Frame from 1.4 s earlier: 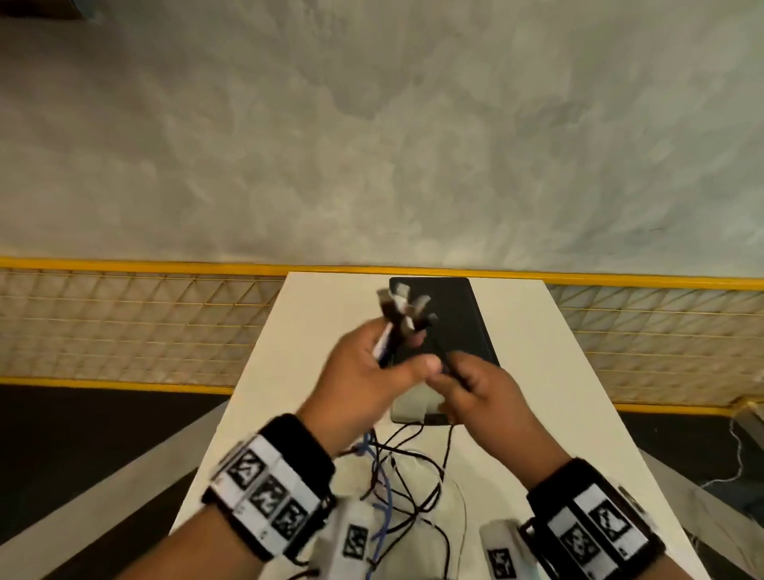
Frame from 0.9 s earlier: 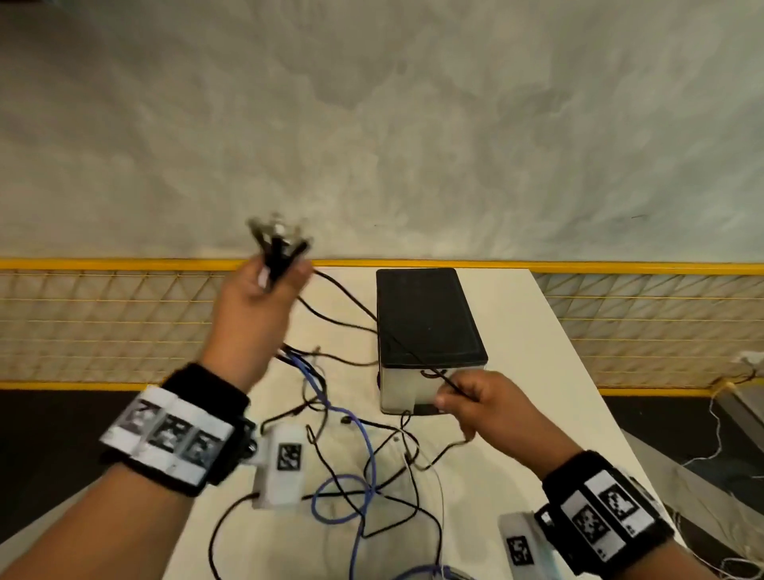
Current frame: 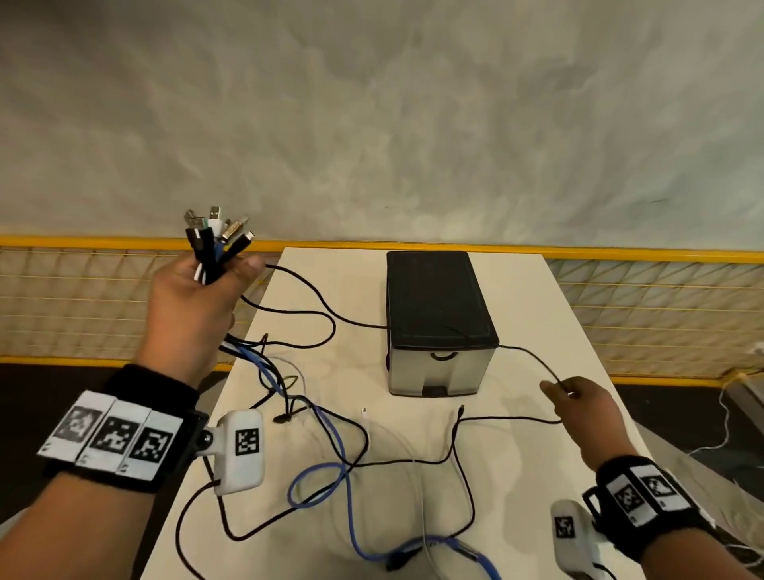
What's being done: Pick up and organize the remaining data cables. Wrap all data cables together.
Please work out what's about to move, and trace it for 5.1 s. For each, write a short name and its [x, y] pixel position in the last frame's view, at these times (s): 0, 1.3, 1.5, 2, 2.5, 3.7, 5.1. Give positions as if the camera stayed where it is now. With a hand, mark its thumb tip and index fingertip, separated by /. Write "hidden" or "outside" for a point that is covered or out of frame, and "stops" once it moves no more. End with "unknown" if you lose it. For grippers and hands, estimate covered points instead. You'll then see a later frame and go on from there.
bundle of black, blue and white data cables: [269, 377] [409, 349] [396, 336] [398, 378] [403, 391] [391, 365] [430, 406]
left hand: [250, 254]/[246, 258] [426, 241]/[424, 271] [405, 237]/[415, 282] [359, 251]/[362, 301] [344, 228]/[361, 290] [390, 294]/[424, 326] [430, 399]/[404, 446]
right hand: [545, 381]/[554, 399] [403, 378]/[394, 376] [396, 373]/[384, 361] [434, 450]/[426, 447] [441, 535]/[433, 493] [396, 382]/[392, 402] [420, 389]/[440, 384]

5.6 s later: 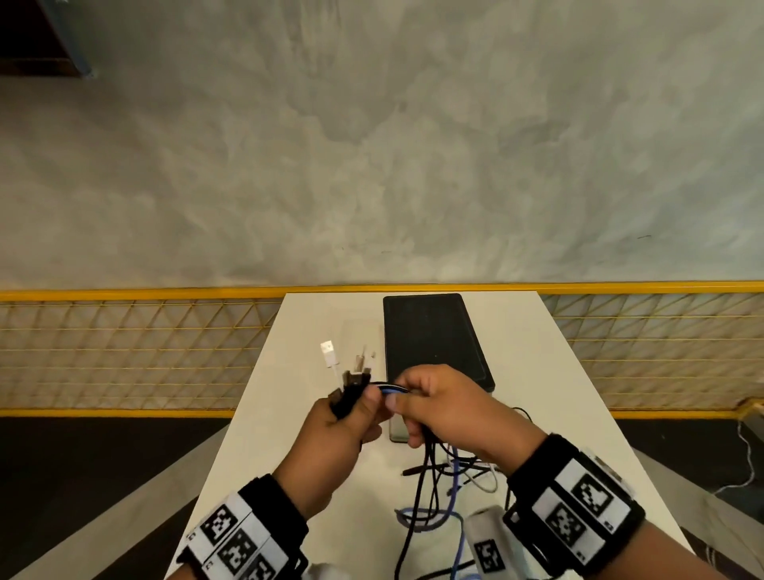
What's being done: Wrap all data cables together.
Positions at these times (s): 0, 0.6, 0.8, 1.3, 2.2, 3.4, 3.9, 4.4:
bundle of black, blue and white data cables: [400, 407] [376, 418] [390, 415] [374, 403] [384, 409] [386, 408] [380, 400] [384, 442]
left hand: [377, 380]/[394, 392] [378, 374]/[411, 379] [385, 376]/[412, 369] [349, 314]/[362, 332] [376, 332]/[389, 368] [409, 377]/[408, 400] [387, 369]/[391, 355] [404, 419]/[389, 439]
right hand: [385, 396]/[391, 408] [381, 423]/[362, 383] [392, 438]/[405, 395] [395, 487]/[379, 492] [362, 485]/[364, 484] [384, 458]/[367, 384] [388, 486]/[387, 468] [407, 490]/[415, 494]

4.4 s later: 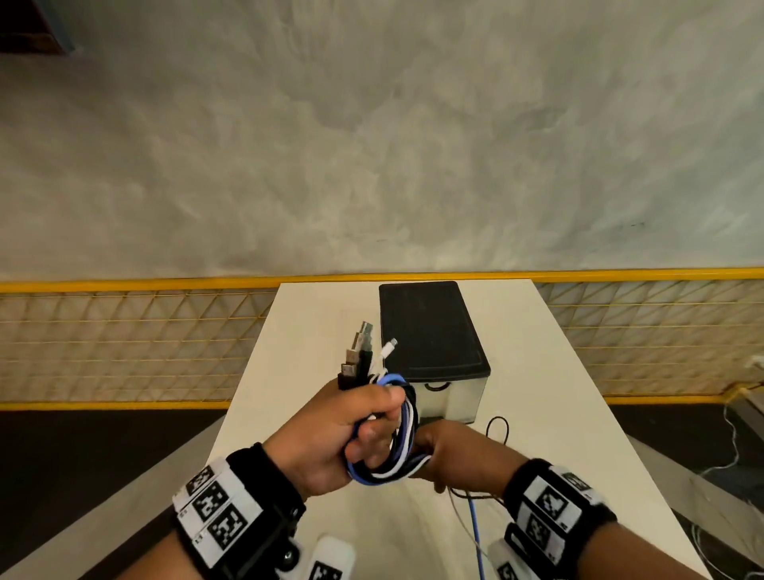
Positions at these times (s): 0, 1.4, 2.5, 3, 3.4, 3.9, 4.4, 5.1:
bundle of black, blue and white data cables: [382, 425] [369, 387] [396, 488] [388, 418] [360, 381] [356, 367] [322, 357] [401, 436]
left hand: [402, 399]/[387, 420] [378, 335]/[381, 333] [384, 545]/[373, 531] [392, 448]/[384, 431] [385, 391]/[391, 376] [380, 353]/[389, 344] [336, 334]/[338, 340] [408, 433]/[418, 432]
right hand: [405, 471]/[413, 475] [372, 439]/[386, 385] [406, 473]/[411, 473] [411, 457]/[382, 420] [396, 417]/[375, 374] [370, 437]/[365, 375] [416, 409]/[394, 457] [422, 367]/[389, 389]

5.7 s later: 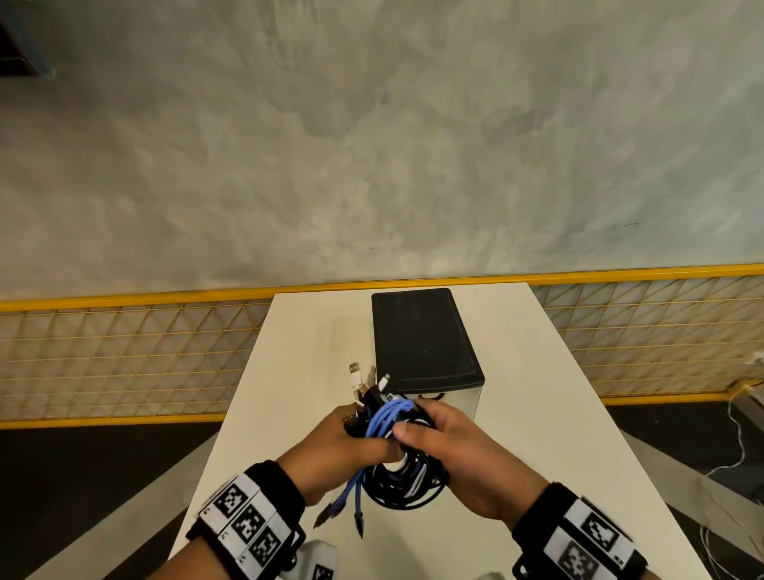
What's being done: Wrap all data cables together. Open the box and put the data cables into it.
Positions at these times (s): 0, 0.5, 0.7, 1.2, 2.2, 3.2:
bundle of black, blue and white data cables: [394, 452] [404, 435] [408, 434] [406, 438] [360, 369] hidden
left hand: [401, 446]/[414, 426] [413, 430]/[405, 382] [414, 428]/[423, 409] [404, 427]/[416, 408] [351, 359]/[371, 356] unknown
right hand: [393, 426]/[380, 411] [402, 424]/[395, 405] [401, 404]/[396, 396] [406, 362]/[389, 389] [429, 442]/[425, 408] unknown

